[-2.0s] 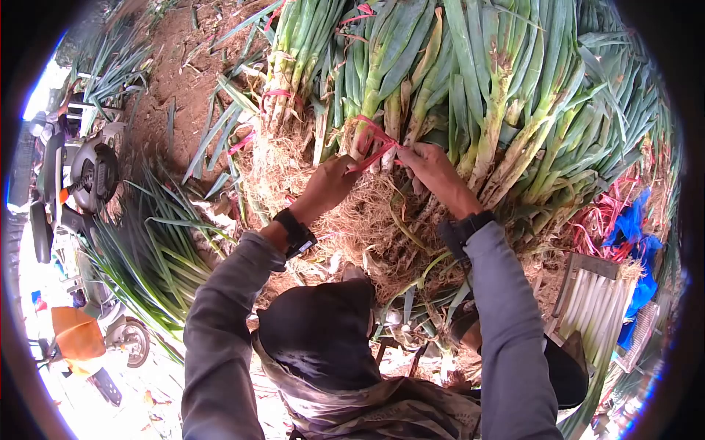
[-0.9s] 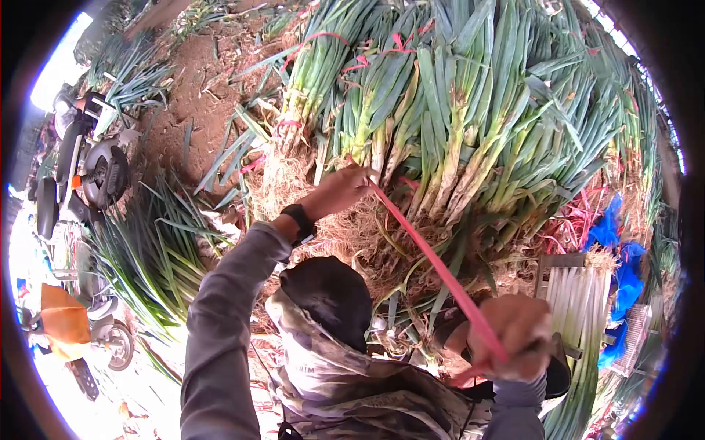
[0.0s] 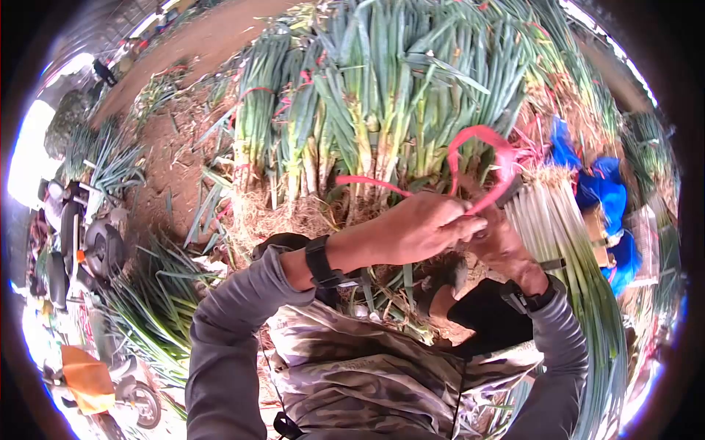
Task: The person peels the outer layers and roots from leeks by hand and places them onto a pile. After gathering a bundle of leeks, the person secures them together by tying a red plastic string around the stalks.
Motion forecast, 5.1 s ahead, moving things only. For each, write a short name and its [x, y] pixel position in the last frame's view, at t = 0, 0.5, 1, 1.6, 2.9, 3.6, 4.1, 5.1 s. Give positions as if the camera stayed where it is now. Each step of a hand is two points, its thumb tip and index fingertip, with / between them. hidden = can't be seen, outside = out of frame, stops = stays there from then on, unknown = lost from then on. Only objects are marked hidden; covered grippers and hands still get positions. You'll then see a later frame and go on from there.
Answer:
red plastic string: [485, 136] [584, 172] hidden hidden hidden hidden hidden hidden
long leek with green leaves: hidden hidden hidden [375, 136] [398, 152] [386, 161] [340, 167] [312, 149]
left hand: [472, 230]/[455, 235] [426, 256]/[425, 251] [412, 193]/[418, 198] [305, 134]/[311, 133] [374, 135]/[373, 139] [388, 134]/[390, 129] [333, 120]/[337, 120] [275, 107]/[297, 98]
right hand: [451, 240]/[450, 200] [634, 196]/[631, 192] [671, 267]/[667, 262] [411, 128]/[409, 134] [383, 217]/[392, 214] [388, 184]/[393, 172] [338, 185]/[342, 179] [348, 193]/[351, 196]

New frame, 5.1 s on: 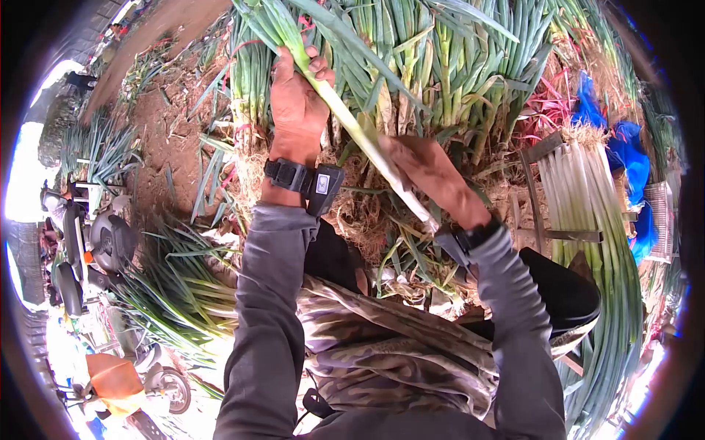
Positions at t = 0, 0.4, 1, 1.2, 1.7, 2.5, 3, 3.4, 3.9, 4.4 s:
long leek with green leaves: [331, 99] [306, 101] [291, 116] [295, 114] [291, 117] [295, 83] [350, 88] [364, 91] [371, 100] [322, 89]
left hand: [278, 50]/[307, 37] [252, 53]/[289, 35] [213, 79]/[234, 68] [213, 88]/[233, 74] [243, 85]/[256, 83] [257, 62]/[274, 62] [326, 56]/[323, 50] [349, 59]/[339, 58] [346, 56]/[346, 61] [277, 47]/[297, 41]
right hand: [384, 155]/[386, 157] [401, 188]/[412, 203] [426, 200]/[419, 194] [409, 198]/[403, 204] [430, 237]/[399, 231] [432, 250]/[431, 240] [407, 125]/[405, 112] [366, 96]/[379, 86] [382, 104]/[390, 98] [421, 147]/[411, 150]

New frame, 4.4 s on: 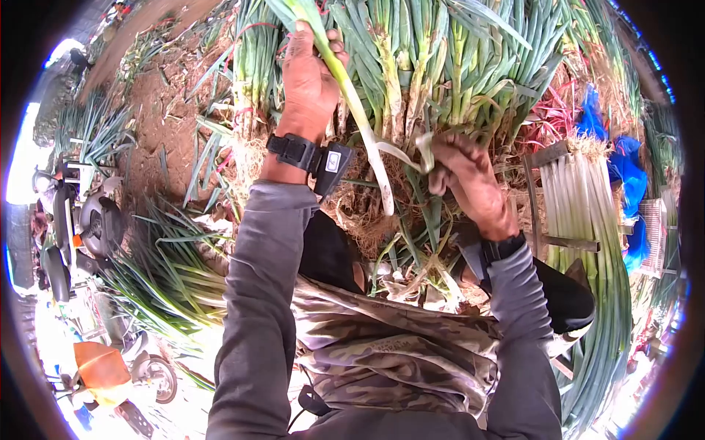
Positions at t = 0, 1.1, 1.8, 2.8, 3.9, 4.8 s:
long leek with green leaves: [339, 75] [307, 95] [306, 88] [344, 83] [307, 97] [292, 97]
left hand: [299, 26]/[320, 22] [238, 53]/[264, 49] [254, 39]/[262, 38] [291, 27]/[315, 13] [245, 39]/[255, 36] [252, 72]/[259, 72]
right hand: [442, 145]/[430, 147] [417, 235]/[418, 216] [419, 241]/[418, 221] [428, 148]/[425, 147] [431, 229]/[426, 215] [474, 285]/[458, 288]

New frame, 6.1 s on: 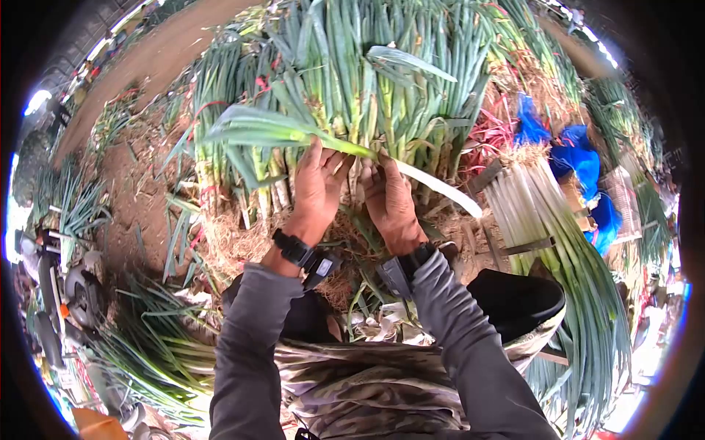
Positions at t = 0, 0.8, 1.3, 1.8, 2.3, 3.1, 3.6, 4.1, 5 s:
long leek with green leaves: [361, 152] [620, 140] [624, 241] [571, 252] [562, 240] [567, 230] [562, 235] [564, 247] [564, 247]
left hand: [315, 140]/[329, 138] [437, 185]/[442, 187] [433, 197]/[428, 199] [508, 175]/[504, 170] [533, 180]/[532, 171] [548, 176]/[552, 167] [543, 186]/[546, 185] [542, 187]/[543, 184] [523, 192]/[521, 186]
right hand: [388, 156]/[381, 153] [616, 136]/[609, 130] [630, 264]/[634, 259] [586, 263]/[591, 259] [575, 261]/[578, 247] [579, 248]/[579, 235] [572, 249]/[574, 236] [594, 302]/[606, 282] [594, 311]/[598, 287]

